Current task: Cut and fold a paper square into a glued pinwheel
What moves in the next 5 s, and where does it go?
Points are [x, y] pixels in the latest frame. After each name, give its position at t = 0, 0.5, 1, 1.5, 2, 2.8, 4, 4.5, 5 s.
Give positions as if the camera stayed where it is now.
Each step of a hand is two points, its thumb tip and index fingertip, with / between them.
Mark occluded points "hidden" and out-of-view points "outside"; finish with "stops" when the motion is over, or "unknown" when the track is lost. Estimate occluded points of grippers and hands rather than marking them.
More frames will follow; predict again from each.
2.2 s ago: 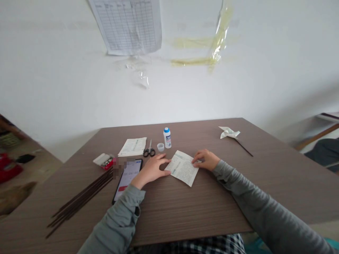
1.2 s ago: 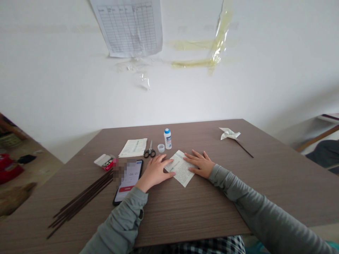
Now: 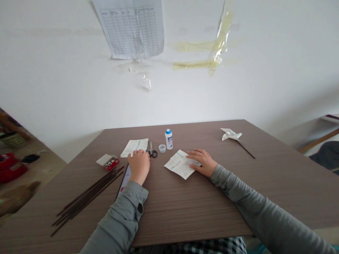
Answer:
black-handled scissors: [151, 151] [152, 149] [170, 154] [180, 162] [181, 163] [192, 157] [196, 150] [195, 152] hidden
left hand: [146, 157]/[150, 160] [148, 153]/[153, 156] [165, 160]/[170, 164] [177, 171]/[180, 174] [176, 172]/[179, 159] [175, 171]/[179, 163] [165, 162]/[169, 164] [166, 159]/[170, 161] [166, 160]/[167, 158]
right hand: [188, 166]/[184, 158] [188, 165]/[184, 158] [190, 162]/[185, 156] [187, 168]/[182, 165] [188, 166]/[185, 166] [199, 159]/[193, 155] [201, 157]/[194, 149] [196, 157]/[192, 150] unknown

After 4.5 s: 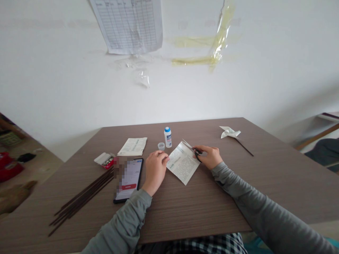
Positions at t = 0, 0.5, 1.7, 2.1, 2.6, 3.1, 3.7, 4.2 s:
printed paper square: [183, 162] hidden [179, 144] [176, 138] [172, 139] stops
black-handled scissors: [194, 150] hidden [205, 146] [196, 158] [188, 166] [186, 169] stops
left hand: [165, 158]/[169, 160] [165, 159]/[166, 156] [178, 157]/[174, 158] [178, 152]/[172, 154] [177, 153]/[172, 154] [178, 152]/[173, 155] stops

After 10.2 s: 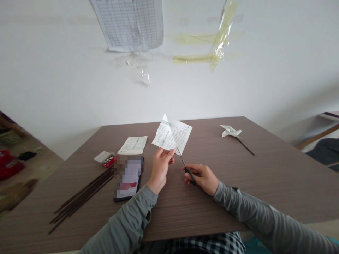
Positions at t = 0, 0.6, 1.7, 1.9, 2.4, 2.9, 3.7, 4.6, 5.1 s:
printed paper square: [172, 135] [172, 135] [174, 136] [174, 136] [175, 137] [177, 138] stops
left hand: [180, 148]/[173, 151] [180, 148]/[173, 151] [181, 148]/[174, 153] [181, 149]/[174, 154] [183, 149]/[175, 155] [184, 151]/[176, 156] stops

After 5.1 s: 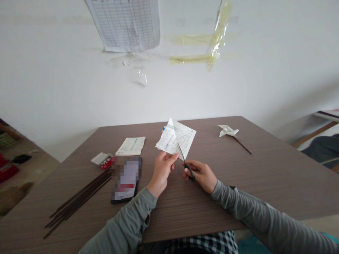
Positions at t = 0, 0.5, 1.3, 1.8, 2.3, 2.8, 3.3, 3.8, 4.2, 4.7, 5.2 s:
printed paper square: [176, 139] [176, 139] [169, 138] [179, 149] [185, 151] [187, 145] [183, 147] [182, 144] [179, 142] [166, 136] [166, 137]
black-handled scissors: [185, 163] [185, 163] [192, 163] [203, 145] [200, 150] [202, 148] [197, 152] [197, 152] [195, 153] [188, 162] [184, 169]
left hand: [184, 152]/[175, 157] [183, 152]/[175, 156] [176, 150]/[170, 151] [181, 160]/[177, 159] [180, 158]/[176, 161] [183, 158]/[179, 159] [182, 155]/[178, 156] [186, 158]/[180, 156] [183, 155]/[177, 154] [173, 149]/[166, 150] [173, 150]/[166, 149]
right hand: [178, 169]/[180, 169] [178, 170]/[180, 169] [186, 166]/[185, 161] [198, 150]/[198, 144] [196, 156]/[197, 150] [194, 153]/[200, 147] [188, 157]/[194, 151] [186, 156]/[193, 150] [188, 156]/[190, 151] [183, 166]/[181, 163] [179, 175]/[178, 174]

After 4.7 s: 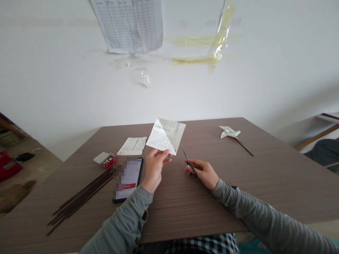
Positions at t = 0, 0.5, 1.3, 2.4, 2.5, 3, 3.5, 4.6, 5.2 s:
black-handled scissors: [188, 162] [184, 170] stops
right hand: [183, 167]/[182, 164] [179, 176]/[178, 175] stops

